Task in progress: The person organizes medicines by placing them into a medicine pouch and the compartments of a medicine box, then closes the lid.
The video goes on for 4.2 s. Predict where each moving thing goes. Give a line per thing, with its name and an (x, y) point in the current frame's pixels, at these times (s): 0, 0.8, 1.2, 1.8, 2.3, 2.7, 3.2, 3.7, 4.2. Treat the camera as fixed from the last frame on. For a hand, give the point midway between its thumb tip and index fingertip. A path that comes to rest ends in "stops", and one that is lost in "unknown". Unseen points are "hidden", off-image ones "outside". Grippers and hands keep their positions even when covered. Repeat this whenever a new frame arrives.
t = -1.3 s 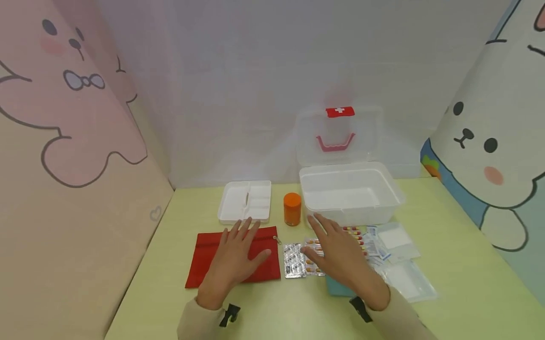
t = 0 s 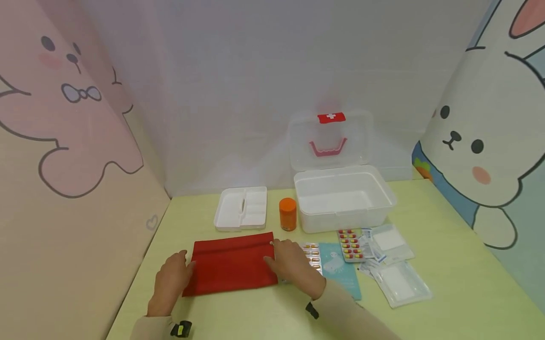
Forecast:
red zipper pouch: (232, 264) (232, 264) (230, 266) (228, 266) (232, 252) (239, 242) (253, 228) (273, 221) (288, 216)
left hand: (188, 259) (189, 265) (189, 265) (186, 263) (184, 251) (187, 243) (201, 233) (219, 230) (236, 229)
right hand: (269, 255) (268, 264) (271, 263) (271, 262) (273, 247) (281, 236) (296, 218) (321, 211) (338, 204)

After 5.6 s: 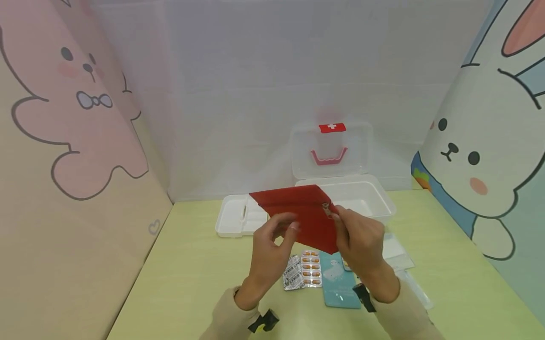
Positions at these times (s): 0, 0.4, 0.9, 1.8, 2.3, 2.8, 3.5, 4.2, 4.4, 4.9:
red zipper pouch: (300, 215) (296, 218) (295, 219) (292, 225) (295, 227) (301, 227) (303, 224) (309, 223) (312, 223) (316, 222)
left hand: (297, 223) (313, 221) (317, 222) (313, 223) (311, 222) (306, 222) (296, 217) (286, 216) (283, 215) (274, 216)
right hand: (329, 214) (324, 218) (321, 221) (318, 226) (319, 228) (323, 226) (335, 225) (348, 223) (353, 222) (362, 220)

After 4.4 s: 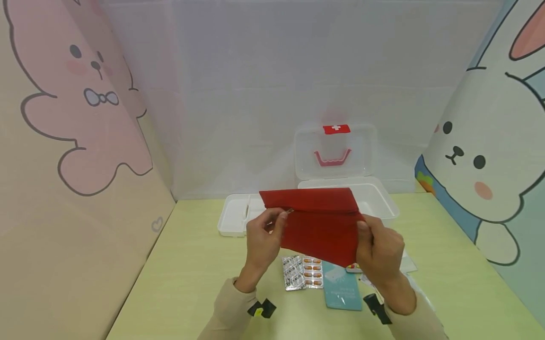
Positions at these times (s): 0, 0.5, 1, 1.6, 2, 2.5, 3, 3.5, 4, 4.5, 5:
red zipper pouch: (315, 224) (320, 223) (323, 224) (326, 225) (329, 225) (329, 233) (329, 252) (327, 267) (327, 265) (317, 250) (311, 242)
left hand: (287, 215) (277, 216) (272, 217) (271, 218) (263, 218) (265, 220) (288, 236) (304, 262) (309, 262) (305, 250) (299, 239)
right hand: (357, 224) (365, 222) (372, 220) (377, 222) (381, 222) (371, 220) (354, 226) (348, 234) (345, 228) (353, 216) (315, 237)

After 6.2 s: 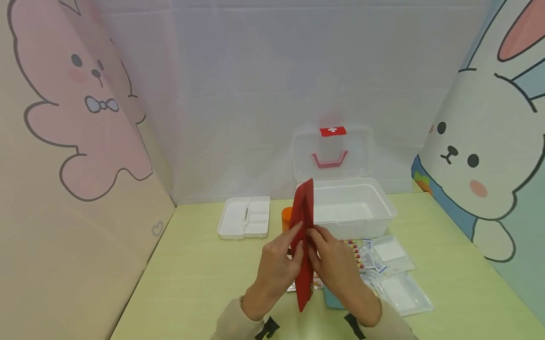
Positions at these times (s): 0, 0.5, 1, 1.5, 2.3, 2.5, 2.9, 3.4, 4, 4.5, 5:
red zipper pouch: (303, 244) (303, 242) (301, 238) (299, 235) (288, 242) (286, 243) (282, 244) (272, 244) (261, 245) stops
silver foil blister pack: (291, 286) (291, 286) (291, 286) (291, 286) (291, 286) (291, 286) (291, 286) (291, 286) (291, 286) (291, 286) (288, 269)
left hand: (302, 233) (294, 230) (280, 229) (272, 232) (272, 227) (272, 227) (274, 226) (263, 226) (253, 228) stops
right hand: (306, 239) (305, 235) (315, 230) (318, 230) (297, 234) (292, 235) (289, 233) (308, 231) (320, 248) (296, 264) (292, 270)

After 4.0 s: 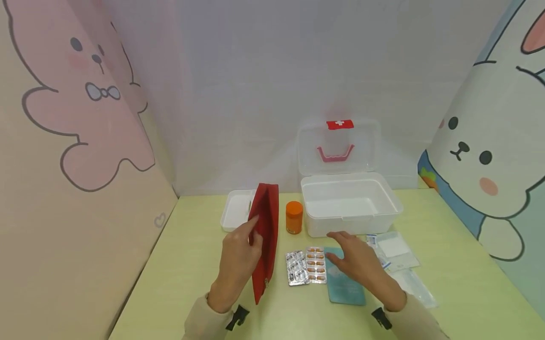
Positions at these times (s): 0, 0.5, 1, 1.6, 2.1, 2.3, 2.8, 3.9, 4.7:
red zipper pouch: (266, 241) (267, 243) (268, 244) (268, 244) (268, 243) (272, 243) (283, 243) (299, 250) (303, 251)
silver foil blister pack: (297, 268) (297, 268) (297, 270) (297, 265) (307, 247) (314, 241) (325, 237) hidden hidden
left hand: (257, 223) (259, 225) (259, 226) (259, 227) (261, 226) (265, 225) (277, 224) (295, 231) (295, 236)
right hand: (325, 245) (300, 260) (296, 266) (296, 256) (301, 240) (305, 232) (297, 225) (298, 230) (297, 231)

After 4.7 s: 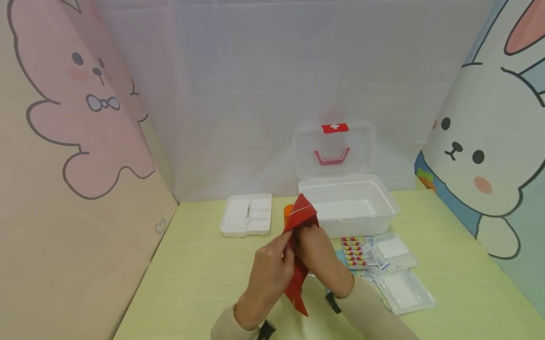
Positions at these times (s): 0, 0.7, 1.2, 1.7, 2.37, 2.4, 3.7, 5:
red zipper pouch: (298, 253) (293, 251) (291, 253) (283, 248) (279, 243) (280, 243) (272, 242) (271, 241)
left hand: (291, 239) (279, 238) (279, 234) (274, 229) (269, 224) (269, 224) (264, 224) (263, 224)
right hand: (293, 233) (297, 239) (290, 237) (289, 230) (320, 240) (322, 241) (344, 265) (349, 253)

